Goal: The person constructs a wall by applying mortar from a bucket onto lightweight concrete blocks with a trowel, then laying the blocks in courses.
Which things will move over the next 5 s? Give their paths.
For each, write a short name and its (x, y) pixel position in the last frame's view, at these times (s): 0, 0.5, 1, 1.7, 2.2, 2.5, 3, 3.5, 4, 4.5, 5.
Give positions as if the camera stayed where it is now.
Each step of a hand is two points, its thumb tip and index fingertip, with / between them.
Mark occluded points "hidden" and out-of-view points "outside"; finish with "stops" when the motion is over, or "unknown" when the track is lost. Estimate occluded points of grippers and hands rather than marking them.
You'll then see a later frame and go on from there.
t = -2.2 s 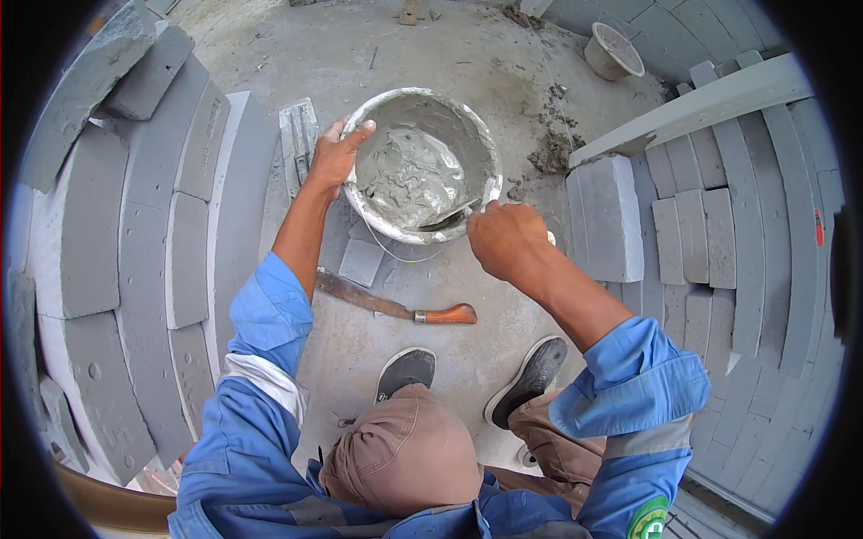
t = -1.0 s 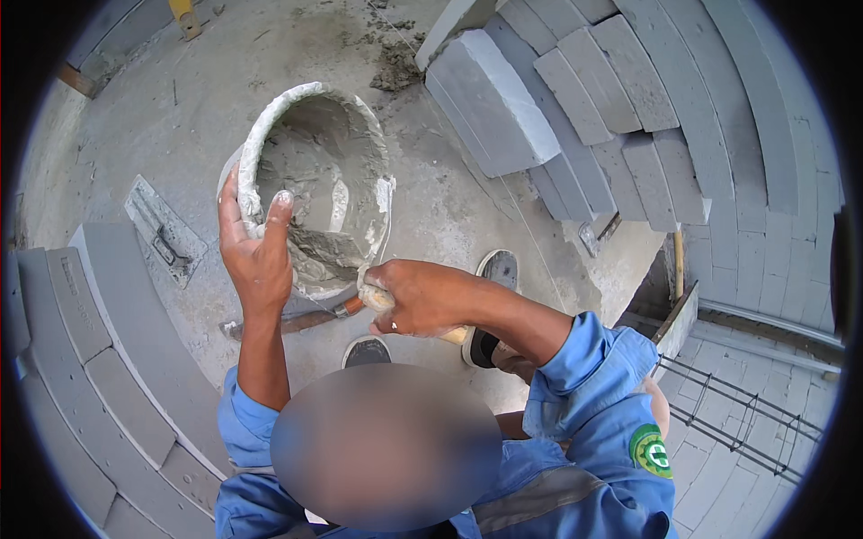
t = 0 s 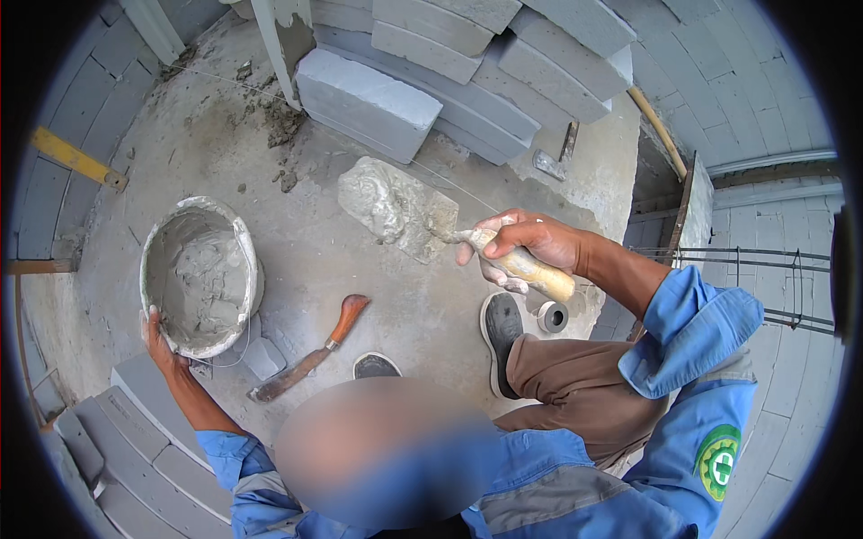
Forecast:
wooden-handled mortar trowel: (442, 226) (523, 197) (470, 185) (523, 225) (507, 221) (515, 223) (492, 204) (457, 183) (504, 221) (519, 195) (471, 170)
left hand: (150, 309)/(152, 299) (176, 380)/(183, 375) (146, 428)/(129, 429) (287, 327)/(222, 293) (270, 350)/(208, 312) (281, 335)/(224, 295) (337, 356)/(251, 307) (352, 380)/(265, 335) (363, 362)/(296, 302) (374, 365)/(310, 304) (374, 388)/(316, 320)
right hand: (490, 255)/(463, 265) (550, 231)/(535, 225) (487, 218)/(486, 202) (539, 261)/(538, 240) (522, 263)/(522, 242) (527, 261)/(525, 245) (508, 214)/(507, 222) (468, 189)/(474, 191) (517, 227)/(519, 229) (527, 227)/(534, 215) (477, 200)/(485, 190)

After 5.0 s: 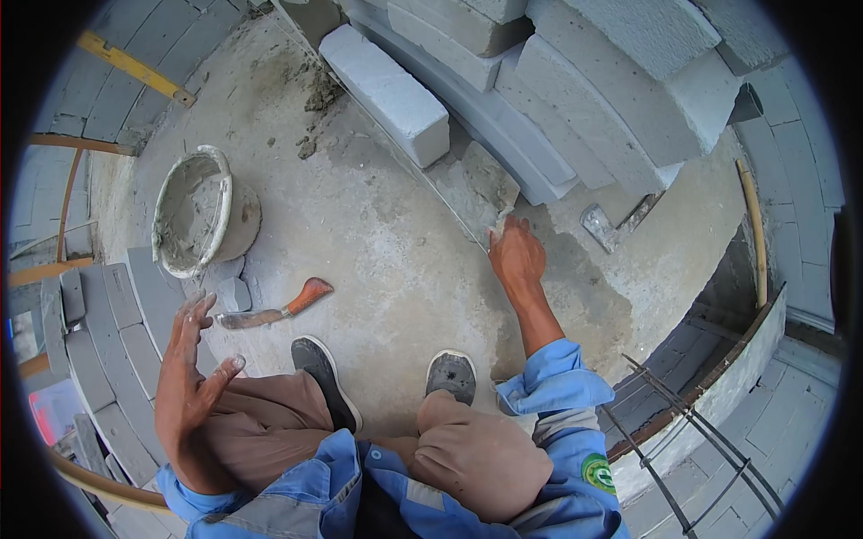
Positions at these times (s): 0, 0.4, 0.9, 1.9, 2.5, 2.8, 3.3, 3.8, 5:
mortar bucket: (204, 213) (204, 213) (204, 213) (204, 213) (204, 213) (204, 213) (204, 213) (204, 213) (223, 214)
wooden-handled mortar trowel: (499, 197) (498, 201) (495, 227) (545, 251) (539, 274) (545, 265) (538, 291) (598, 292) (250, 240)
left hand: (235, 370)/(210, 297) (237, 372)/(210, 303) (237, 374)/(215, 305) (252, 359)/(231, 290) (249, 361)/(226, 295) (248, 364)/(233, 293) (236, 389)/(209, 322) (160, 316)/(148, 282) (198, 239)/(193, 222)
right hand: (490, 234)/(508, 225) (492, 233)/(511, 228) (496, 238)/(513, 255) (538, 295)/(554, 284) (542, 317)/(555, 302) (541, 312)/(554, 298) (545, 311)/(554, 313) (586, 341)/(600, 329) (272, 256)/(280, 247)

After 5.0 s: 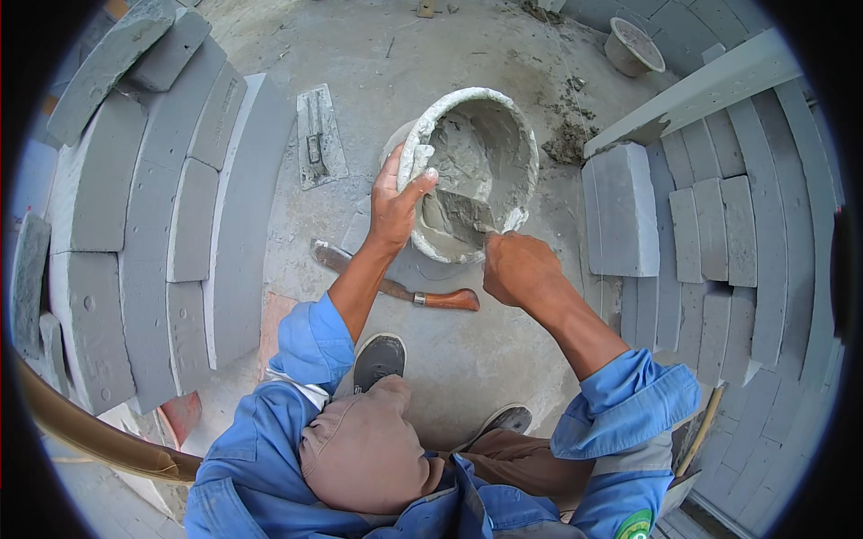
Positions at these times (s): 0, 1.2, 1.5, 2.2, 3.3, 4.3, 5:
mortar bucket: (465, 175) (391, 133) (384, 125) (381, 125) (375, 121) hidden (376, 124)
wooden-handled mortar trowel: (475, 225) (609, 416) (588, 416) (593, 408) (582, 434) (616, 364) (585, 437)
left hand: (432, 174)/(417, 143) (324, 108)/(336, 105) (319, 101)/(331, 100) (318, 99)/(329, 99) (313, 98)/(325, 97) unknown
right hand: (499, 263)/(502, 258) (590, 447)/(599, 438) (565, 446)/(579, 437) (585, 426)/(583, 427) (583, 451)/(577, 456) (620, 381)/(622, 384) (591, 451)/(586, 458)

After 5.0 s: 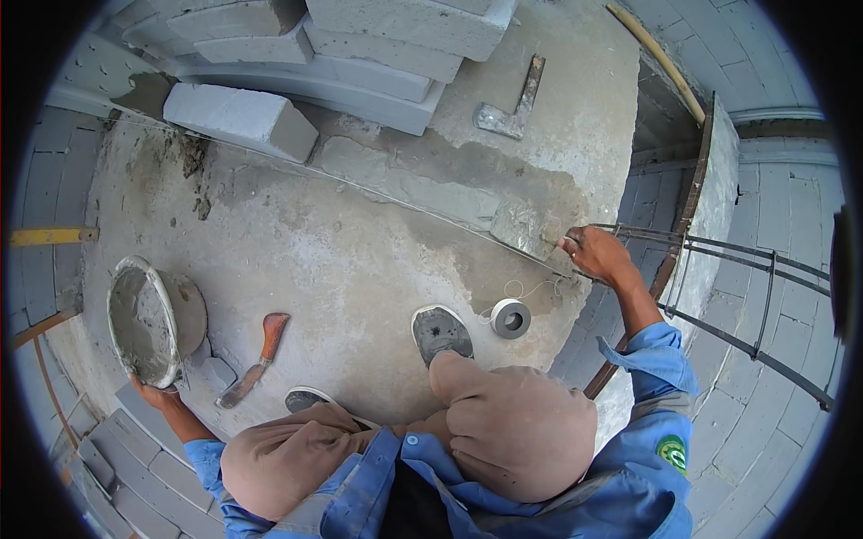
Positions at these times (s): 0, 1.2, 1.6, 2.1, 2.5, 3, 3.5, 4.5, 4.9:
wooden-handled mortar trowel: (539, 234) (513, 199) (467, 173) (396, 161) (372, 151) (398, 156) (400, 176) (479, 207) (480, 219)
right hand: (561, 241)/(573, 246) (529, 223)/(545, 221) (480, 210)/(493, 196) (414, 191)/(425, 174) (389, 189)/(401, 168) (407, 164)/(426, 162) (408, 186)/(427, 180) (498, 221)/(513, 225) (496, 226)/(508, 226)

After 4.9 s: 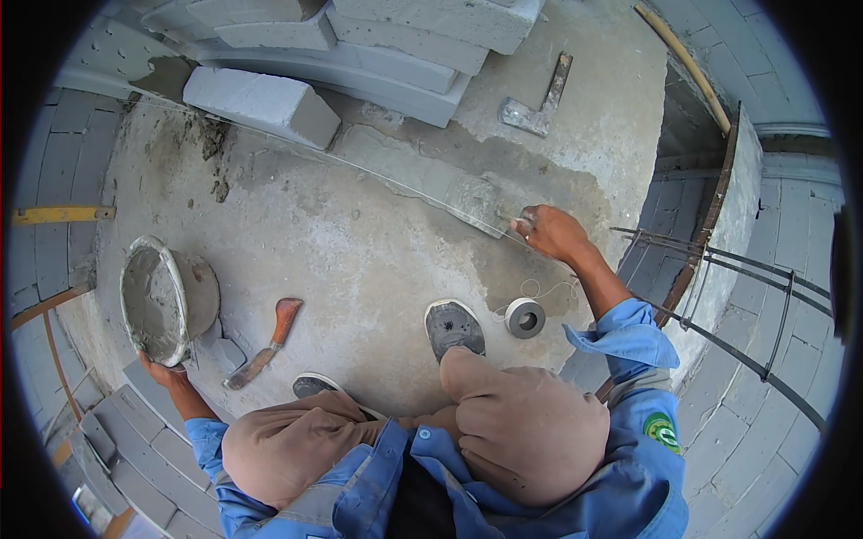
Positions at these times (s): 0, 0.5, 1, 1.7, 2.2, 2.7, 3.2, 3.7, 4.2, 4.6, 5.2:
wooden-handled mortar trowel: (502, 216) (554, 246) (582, 234) (526, 165) (556, 206) (572, 233) (579, 227) (535, 206) (460, 179) (429, 145) (393, 142)
right hand: (517, 224)/(530, 224) (573, 260)/(586, 261) (598, 272)/(605, 258) (539, 197)/(542, 189) (570, 245)/(573, 237) (594, 273)/(597, 263) (601, 248)/(613, 236) (550, 206)/(555, 203) (479, 175)/(485, 174) (458, 144)/(472, 141) (404, 146)/(430, 138)

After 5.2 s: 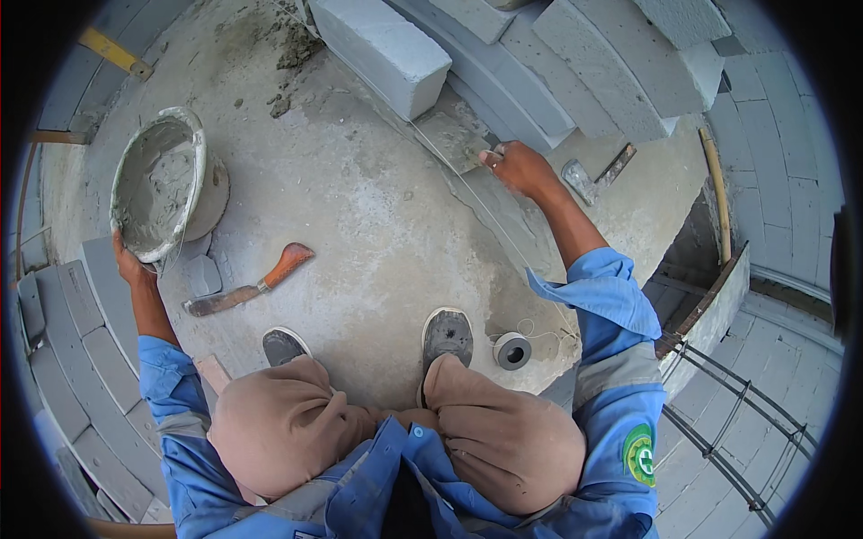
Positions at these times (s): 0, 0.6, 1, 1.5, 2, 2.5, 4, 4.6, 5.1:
mortar bucket: (166, 186) (165, 187) (164, 190) (159, 191) (158, 190) (159, 189) (194, 175) stops
wooden-handled mortar trowel: (469, 148) (467, 154) (492, 195) (544, 278) (557, 273) (562, 261) (448, 161) (216, 183) (220, 213)
left hand: (117, 229)/(125, 218) (116, 229)/(125, 218) (115, 229)/(124, 217) (114, 230)/(123, 220) (111, 229)/(119, 218) (111, 228)/(119, 216) (159, 223)/(143, 210) (169, 213)/(152, 197) (161, 205)/(155, 192)
right hand: (481, 156)/(500, 160) (483, 166)/(498, 168) (507, 205)/(520, 198) (565, 296)/(574, 295) (575, 293)/(586, 295) (577, 278)/(586, 283) (489, 233)/(501, 200) (245, 201)/(252, 187) (254, 247)/(267, 227)

